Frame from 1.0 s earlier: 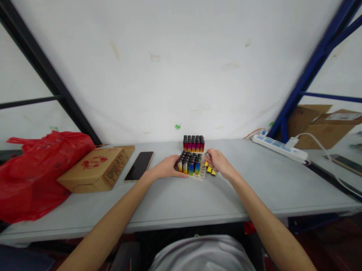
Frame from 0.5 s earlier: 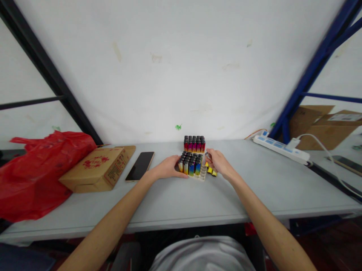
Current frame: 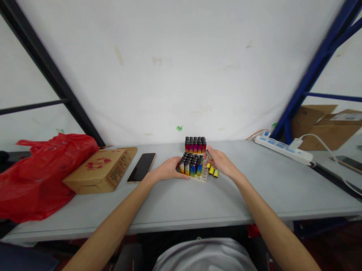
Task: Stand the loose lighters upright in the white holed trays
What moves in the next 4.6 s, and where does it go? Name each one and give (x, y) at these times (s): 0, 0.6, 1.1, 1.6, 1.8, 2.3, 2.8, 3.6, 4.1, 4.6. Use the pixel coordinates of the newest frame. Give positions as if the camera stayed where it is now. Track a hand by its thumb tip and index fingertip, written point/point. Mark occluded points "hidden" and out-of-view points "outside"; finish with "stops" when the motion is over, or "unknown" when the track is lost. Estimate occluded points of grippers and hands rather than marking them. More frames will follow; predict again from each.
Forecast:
white and yellow lighter: (209, 157) (203, 169) (199, 172) stops
blue and yellow lighter: (217, 172) (217, 172) (217, 172) (217, 172) (216, 170) (222, 156) (220, 151) (210, 154) (205, 161) (205, 161)
right hand: (207, 146)/(206, 161) (201, 164)/(207, 166) (197, 173)/(203, 175) (217, 155)/(220, 159) (216, 164)/(218, 161) (220, 158)/(219, 159) (211, 148)/(221, 158) (205, 156)/(209, 163) (203, 164)/(207, 169) (210, 166)/(213, 162)

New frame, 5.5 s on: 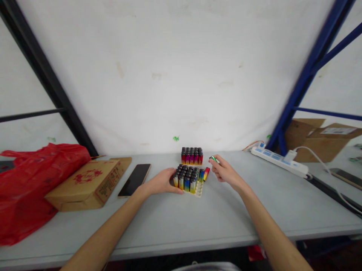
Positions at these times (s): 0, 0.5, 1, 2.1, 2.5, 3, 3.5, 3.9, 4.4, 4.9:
green and yellow lighter: (215, 160) (214, 166) (213, 167) (201, 179) stops
red and yellow lighter: (206, 174) (206, 174) (206, 174) (206, 174) (206, 174) (217, 171) (216, 161) (214, 167) (207, 167) (202, 181)
right hand: (209, 159)/(210, 165) (207, 164)/(214, 174) (206, 165)/(212, 174) (201, 179)/(208, 187) (210, 169)/(205, 165) (218, 172)/(214, 166) (209, 156)/(210, 165) (206, 164)/(215, 174) (203, 165)/(205, 173) (200, 180)/(203, 183)

